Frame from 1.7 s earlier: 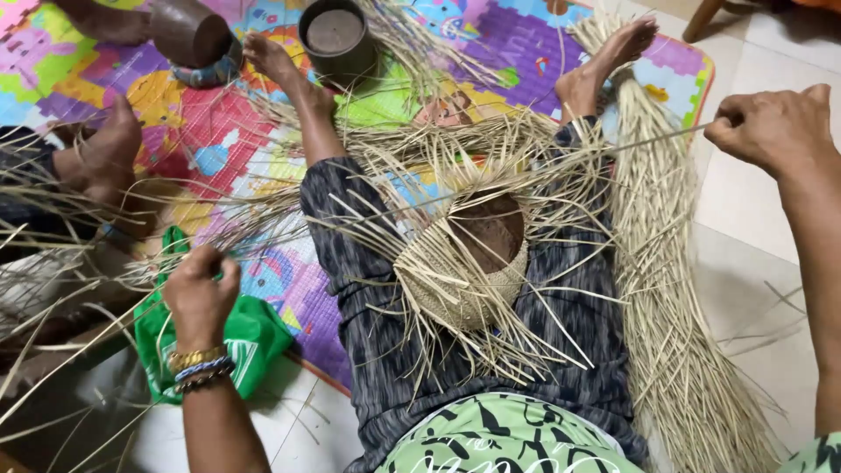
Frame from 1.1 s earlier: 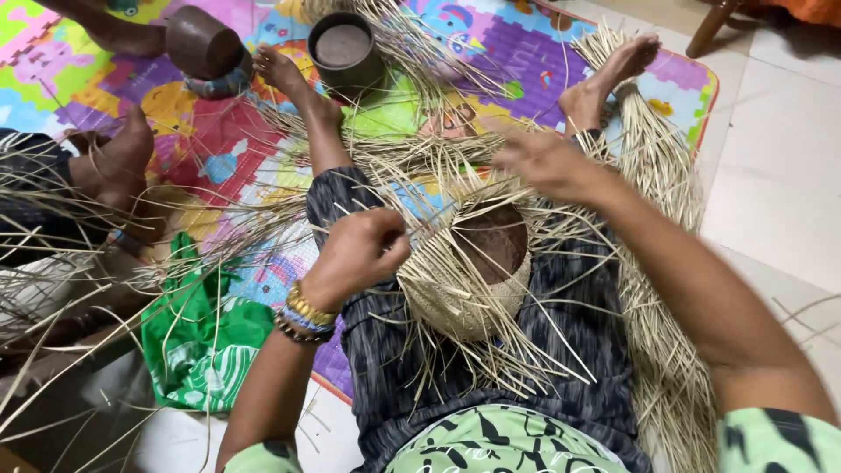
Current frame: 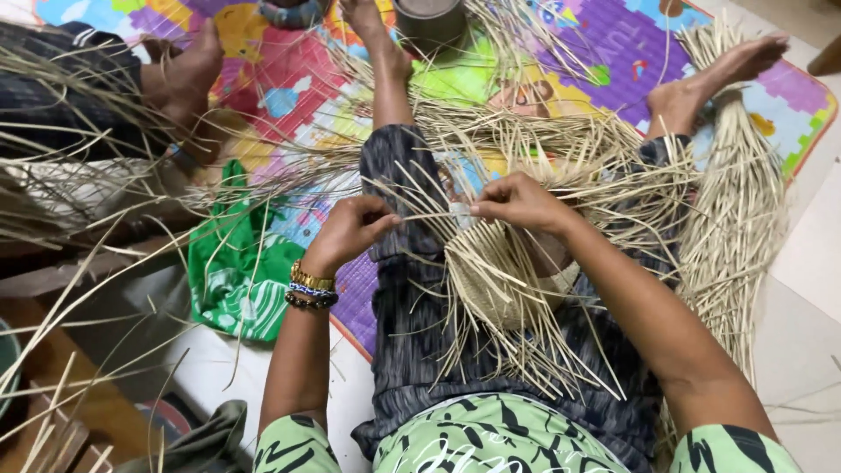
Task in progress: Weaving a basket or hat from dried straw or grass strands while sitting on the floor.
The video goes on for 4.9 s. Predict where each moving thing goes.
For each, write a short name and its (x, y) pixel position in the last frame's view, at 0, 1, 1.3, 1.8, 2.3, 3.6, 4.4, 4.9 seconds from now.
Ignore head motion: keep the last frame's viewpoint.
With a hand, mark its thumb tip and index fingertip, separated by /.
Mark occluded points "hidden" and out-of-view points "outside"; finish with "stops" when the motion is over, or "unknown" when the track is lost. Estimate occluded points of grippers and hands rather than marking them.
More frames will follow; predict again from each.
single long straw strand: (436, 215) (460, 237) (497, 208) hidden hidden hidden hidden hidden
left hand: (401, 224)/(397, 226) (450, 245)/(452, 247) (448, 241)/(448, 241) (447, 240)/(446, 247) (450, 238)/(449, 240) (446, 248)/(447, 245) (457, 241)/(457, 238) (450, 238)/(456, 238)
right hand: (476, 217)/(476, 221) (468, 238)/(471, 233) (545, 171)/(554, 162) (505, 225)/(524, 165) (468, 251)/(462, 233) (458, 242)/(459, 241) (450, 235)/(442, 228) (449, 238)/(457, 233)

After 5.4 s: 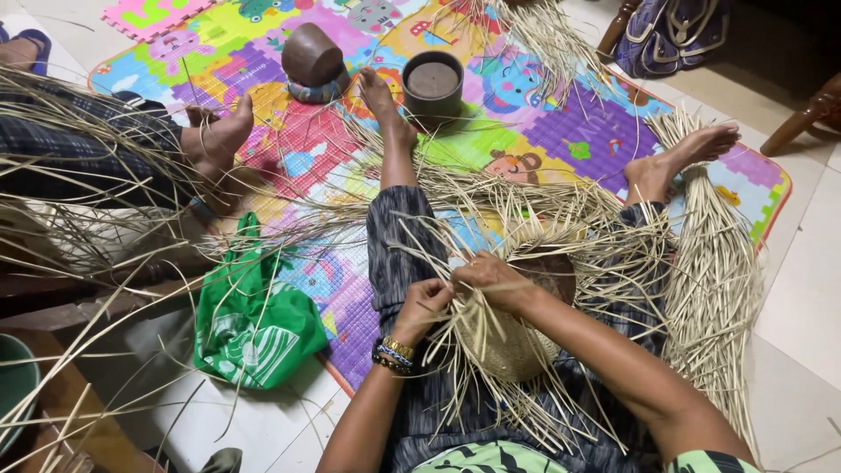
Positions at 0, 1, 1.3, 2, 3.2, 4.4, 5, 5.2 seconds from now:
left hand: (455, 284)/(458, 294) (458, 284)/(457, 286) (459, 285)/(462, 291) (466, 278)/(461, 297) (471, 269)/(466, 285) (483, 272)/(474, 280) (477, 270)/(473, 272) (478, 266)/(467, 274)
right hand: (455, 290)/(460, 288) (465, 297)/(461, 290) (455, 286)/(458, 278) (457, 275)/(464, 274) (461, 270)/(463, 265) (477, 280)/(477, 275) (473, 270)/(476, 266) (473, 273)/(474, 269)

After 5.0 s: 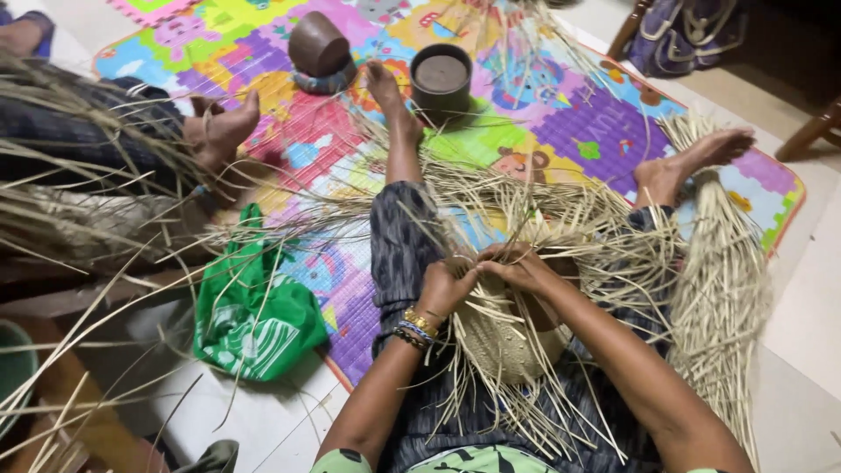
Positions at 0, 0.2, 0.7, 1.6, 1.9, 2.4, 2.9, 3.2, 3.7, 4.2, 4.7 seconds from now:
left hand: (482, 269)/(478, 272) (482, 266)/(471, 274) (490, 272)/(473, 275) (489, 264)/(465, 246) (482, 265)/(466, 245) (492, 264)/(481, 256) (497, 269)/(484, 272) (493, 265)/(481, 266) (497, 260)/(478, 273) (486, 267)/(479, 272) (512, 259)/(484, 263)
right hand: (477, 269)/(481, 265) (478, 272)/(479, 268) (480, 266)/(478, 267) (483, 271)/(484, 266) (502, 295)/(489, 277) (491, 276)/(488, 270) (493, 264)/(486, 247) (496, 275)/(491, 266) (495, 260)/(495, 248) (492, 278)/(496, 278) (496, 296)/(492, 295)

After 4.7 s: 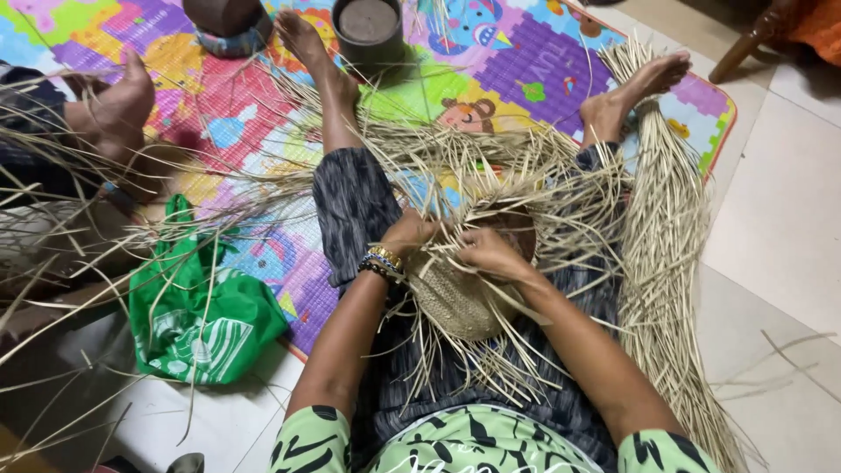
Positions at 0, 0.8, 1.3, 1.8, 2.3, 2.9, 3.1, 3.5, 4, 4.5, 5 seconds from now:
partly woven straw basket on a brown mold: (470, 273) (476, 271) (477, 272) (474, 269) (474, 272) (477, 272) (475, 261) (478, 242) (472, 264) stops
left hand: (469, 217)/(443, 224) (453, 222)/(412, 200) (452, 225)/(415, 202) (452, 224)/(409, 198) (450, 222)/(432, 228) (414, 214)/(417, 223) (417, 209)/(422, 221) (422, 210)/(417, 225) (386, 245)/(398, 259) (317, 264)/(325, 273) (400, 248)/(401, 256)
right hand: (458, 257)/(453, 257) (539, 347)/(534, 338) (557, 370)/(551, 360) (565, 340)/(559, 350) (624, 337)/(611, 331) (412, 266)/(400, 266) (410, 304)/(401, 305) (416, 296)/(412, 295) (410, 255)/(399, 249) (420, 239)/(422, 237) (419, 247)/(423, 244)

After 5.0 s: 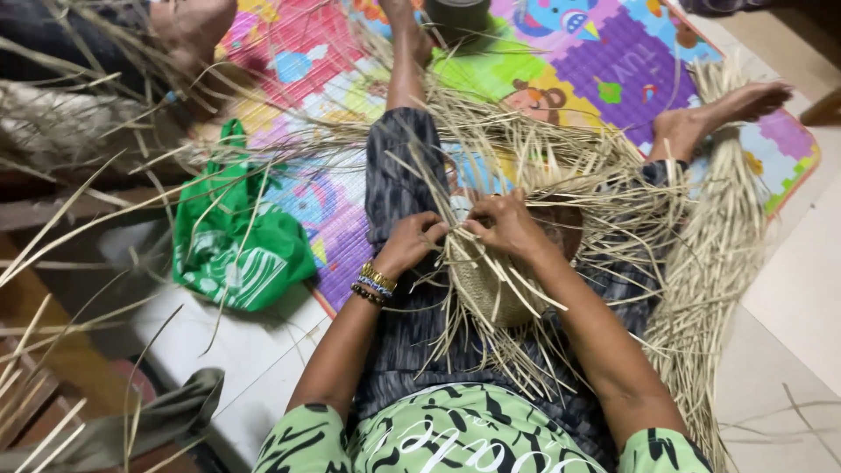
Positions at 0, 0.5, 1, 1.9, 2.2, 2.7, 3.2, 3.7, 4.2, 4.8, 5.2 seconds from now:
left hand: (447, 223)/(444, 232) (448, 225)/(452, 233) (453, 224)/(449, 230) (450, 227)/(456, 225) (450, 225)/(456, 229) (456, 224)/(458, 231) (467, 216)/(464, 232) (469, 215)/(465, 230) (478, 214)/(467, 235) (479, 210)/(475, 223) (485, 210)/(468, 226)
right hand: (466, 226)/(470, 224) (556, 188)/(562, 185) (494, 235)/(509, 220) (460, 243)/(458, 239) (460, 223)/(457, 221) (464, 220)/(463, 223) (469, 225)/(472, 221) (476, 228)/(475, 220) (479, 222)/(480, 214) (486, 236)/(480, 225) (481, 209)/(487, 203)

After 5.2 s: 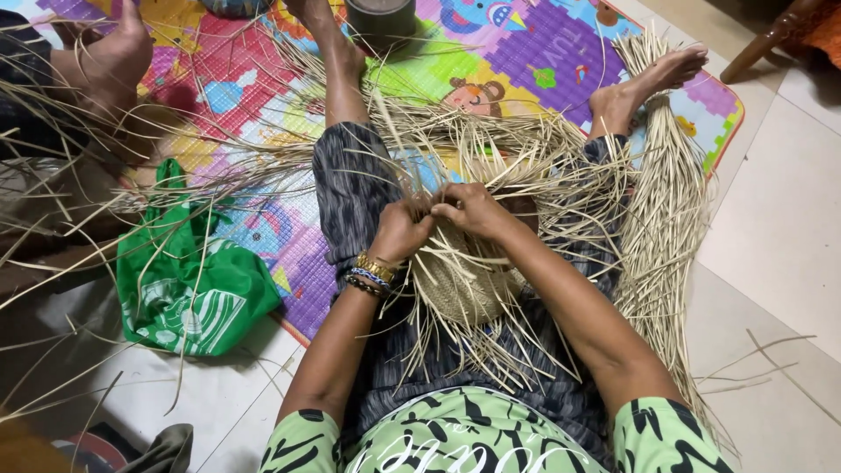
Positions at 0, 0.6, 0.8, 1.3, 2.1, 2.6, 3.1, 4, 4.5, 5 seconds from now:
left hand: (436, 214)/(422, 232) (441, 217)/(426, 225) (442, 212)/(427, 222) (443, 212)/(435, 214) (410, 236)/(391, 234) (433, 220)/(422, 229) (431, 232)/(417, 226) (442, 217)/(420, 218) (439, 213)/(410, 230) (423, 187)/(403, 209)
right hand: (433, 214)/(438, 206) (443, 224)/(453, 224) (451, 236)/(459, 242) (511, 291)/(523, 302) (426, 240)/(450, 230) (447, 214)/(455, 208) (451, 201)/(459, 200) (460, 252)/(462, 250) (477, 201)/(480, 187) (399, 293)/(434, 202)

